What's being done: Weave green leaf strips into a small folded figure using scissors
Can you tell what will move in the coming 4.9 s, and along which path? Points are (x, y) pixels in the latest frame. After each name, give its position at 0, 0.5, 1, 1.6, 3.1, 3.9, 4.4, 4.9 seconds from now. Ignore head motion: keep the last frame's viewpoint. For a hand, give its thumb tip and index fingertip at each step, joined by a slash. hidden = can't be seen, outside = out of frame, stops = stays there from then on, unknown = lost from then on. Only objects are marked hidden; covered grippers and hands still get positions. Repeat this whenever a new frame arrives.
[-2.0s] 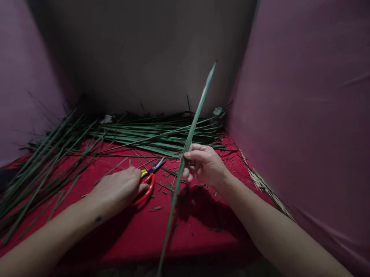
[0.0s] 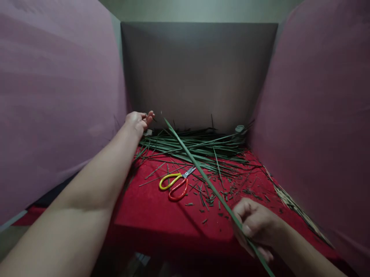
long green palm leaf strip: (215, 192) (241, 200) (269, 209) (241, 196) (215, 170) (214, 172) stops

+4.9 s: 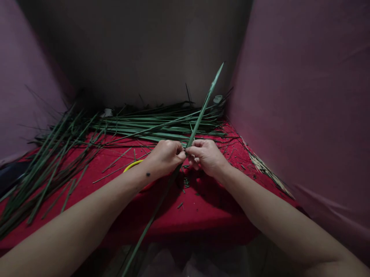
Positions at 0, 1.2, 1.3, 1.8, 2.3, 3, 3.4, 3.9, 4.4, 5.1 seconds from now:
left hand: (183, 154)/(180, 161) (180, 155)/(178, 162) (181, 154)/(183, 157) (180, 156)/(180, 164) (181, 153)/(180, 161) (180, 154)/(179, 158) (181, 151)/(182, 158) (180, 151)/(182, 156) (182, 158)/(179, 163) (182, 162)/(182, 166)
right hand: (186, 151)/(190, 154) (187, 156)/(189, 156) (188, 155)/(189, 156) (186, 155)/(186, 155) (186, 149)/(189, 150) (182, 156)/(184, 157) (181, 156)/(181, 158) (181, 156)/(185, 157) (185, 151)/(189, 152) (183, 157)/(188, 157)

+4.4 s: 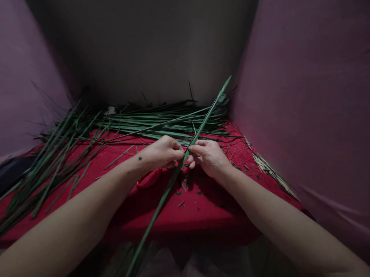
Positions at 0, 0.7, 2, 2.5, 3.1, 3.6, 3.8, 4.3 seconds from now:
left hand: (183, 156)/(181, 161) (184, 160)/(183, 164) (184, 157)/(186, 151) (183, 154)/(182, 144) (183, 153)/(182, 146) (183, 155)/(183, 149) (184, 156)/(181, 155) (183, 157)/(182, 158)
right hand: (187, 149)/(191, 150) (185, 156)/(190, 155) (184, 159)/(189, 154) (183, 157)/(189, 154) (184, 157)/(189, 153) (184, 156)/(191, 152) (186, 152)/(195, 150) (187, 151)/(196, 148)

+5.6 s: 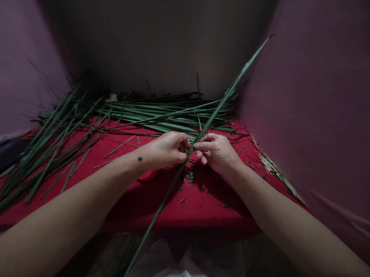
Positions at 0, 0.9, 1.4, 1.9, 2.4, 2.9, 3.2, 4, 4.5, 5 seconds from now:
left hand: (191, 158)/(191, 154) (187, 155)/(192, 146) (190, 155)/(191, 145) (189, 150)/(189, 150) (187, 149)/(186, 149) (186, 150)/(183, 157) (187, 149)/(184, 158) (190, 147)/(188, 153) (194, 147)/(187, 150) (196, 146)/(190, 151)
right hand: (194, 146)/(202, 142) (190, 153)/(198, 148) (193, 150)/(201, 145) (193, 149)/(201, 144) (193, 149)/(198, 145) (192, 150)/(198, 147) (193, 150)/(198, 146) (192, 151)/(197, 146) (191, 153)/(192, 147) (191, 154)/(193, 146)

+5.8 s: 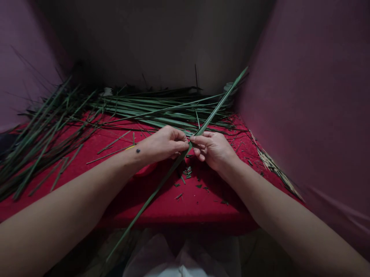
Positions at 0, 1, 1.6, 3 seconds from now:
left hand: (190, 148)/(189, 153) (183, 159)/(181, 154) (190, 155)/(186, 152) (190, 155)/(185, 156)

